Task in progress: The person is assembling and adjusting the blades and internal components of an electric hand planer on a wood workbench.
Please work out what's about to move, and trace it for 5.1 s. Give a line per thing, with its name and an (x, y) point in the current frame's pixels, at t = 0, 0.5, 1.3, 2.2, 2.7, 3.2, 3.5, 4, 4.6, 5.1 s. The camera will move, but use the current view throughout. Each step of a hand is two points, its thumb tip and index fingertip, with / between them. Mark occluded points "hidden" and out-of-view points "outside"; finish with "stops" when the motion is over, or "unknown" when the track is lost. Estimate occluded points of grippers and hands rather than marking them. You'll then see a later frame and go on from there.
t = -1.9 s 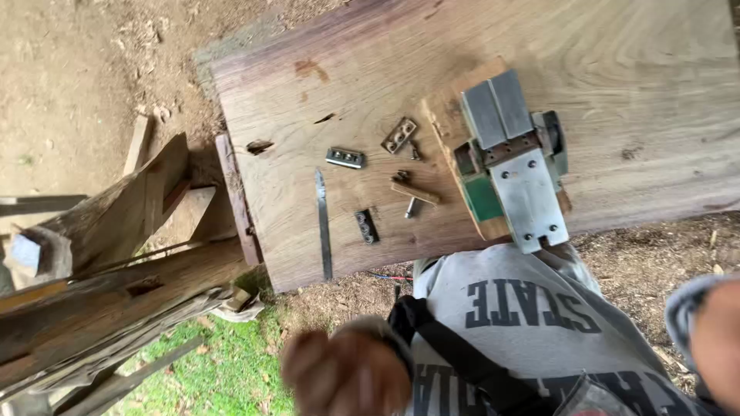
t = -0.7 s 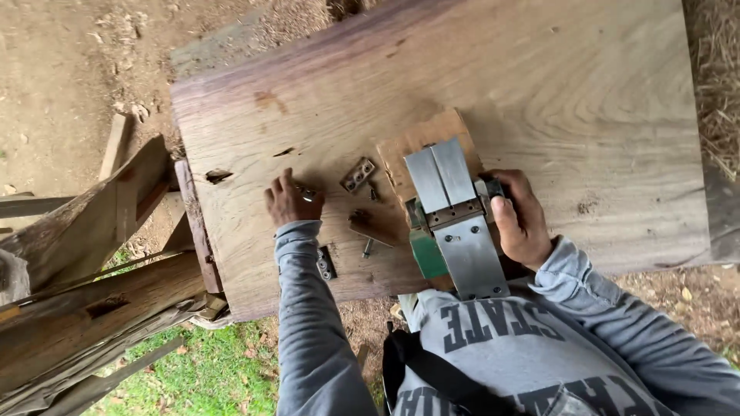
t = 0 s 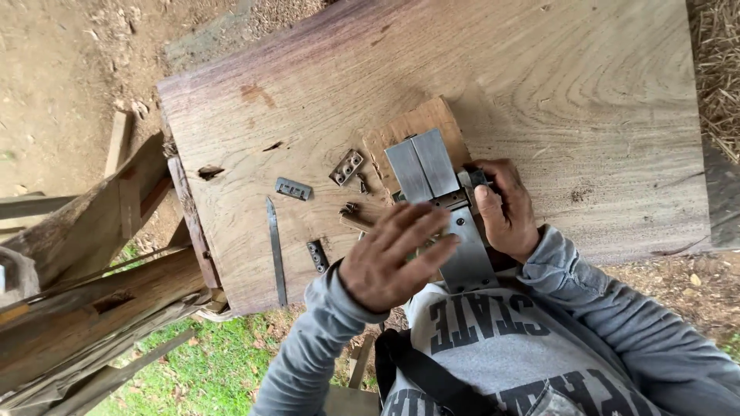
three-hole blade clamp plate: (346, 168) (346, 168) (346, 168) (346, 168) (346, 168) (346, 168) (346, 168) (346, 168) (327, 183) (408, 230)
left hand: (433, 255)/(442, 229) (444, 241)/(468, 222) (429, 229)/(424, 216) (420, 227)/(423, 212) (424, 237)/(433, 214) (419, 235)/(431, 212) (415, 231)/(427, 216) (334, 211)/(322, 203) (316, 192)/(317, 190) (379, 238)/(380, 234)

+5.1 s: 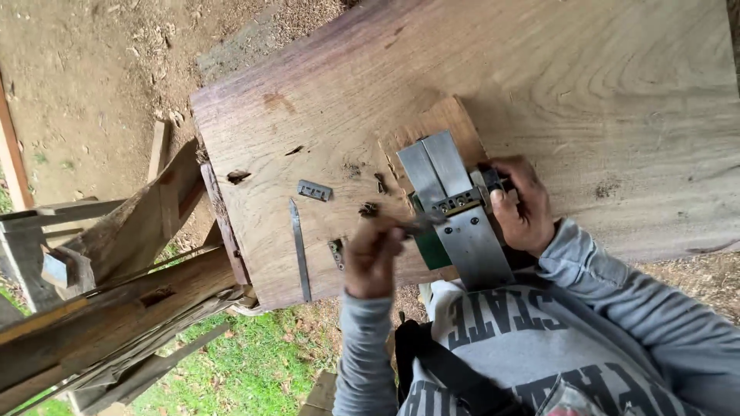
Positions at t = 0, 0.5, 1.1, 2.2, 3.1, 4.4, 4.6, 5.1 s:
three-hole blade clamp plate: (421, 223) (459, 219) (456, 205) stops
left hand: (395, 231)/(396, 227) (445, 238)/(433, 225) (437, 220)/(432, 211) (425, 219)/(420, 212) (375, 186)/(374, 183) (470, 211)/(468, 199) (474, 214)/(469, 192) (465, 205)/(462, 194)

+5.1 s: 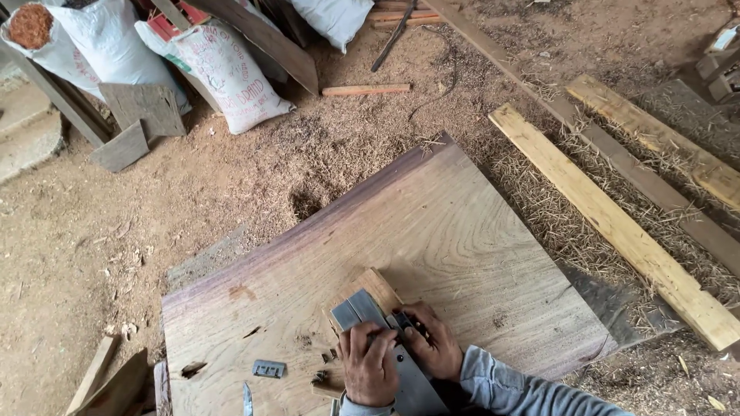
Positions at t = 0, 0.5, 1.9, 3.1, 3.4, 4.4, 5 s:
left hand: (393, 342)/(389, 332) (339, 350)/(341, 335) (381, 349)/(378, 337) stops
right hand: (408, 333)/(400, 311) (409, 342)/(403, 319) (401, 340)/(393, 328) (396, 343)/(393, 330) stops

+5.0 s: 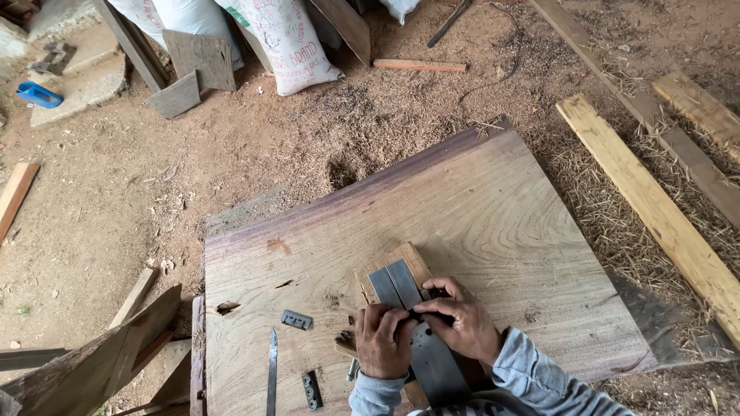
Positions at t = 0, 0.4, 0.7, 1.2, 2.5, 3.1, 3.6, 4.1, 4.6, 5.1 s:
small dark bolt: (350, 319) (350, 319) (350, 319) hidden (411, 310) stops
left hand: (411, 323)/(405, 312) (397, 317)/(402, 308) (338, 312)/(335, 308) (351, 310)/(349, 308) (400, 321)/(402, 309) stops

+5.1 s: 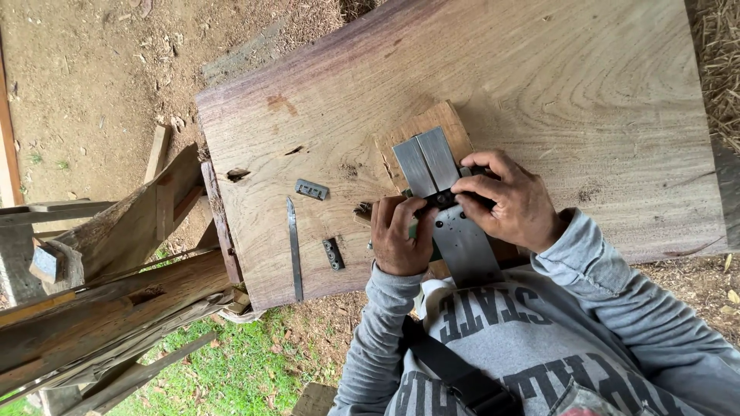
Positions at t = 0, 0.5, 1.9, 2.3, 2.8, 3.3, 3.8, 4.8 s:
left hand: (428, 208)/(421, 196) (428, 209)/(423, 196) (425, 208)/(419, 200) (424, 208)/(422, 199) (423, 208)/(422, 197) (426, 207)/(422, 198) (441, 204)/(431, 196) (439, 206)/(443, 190)

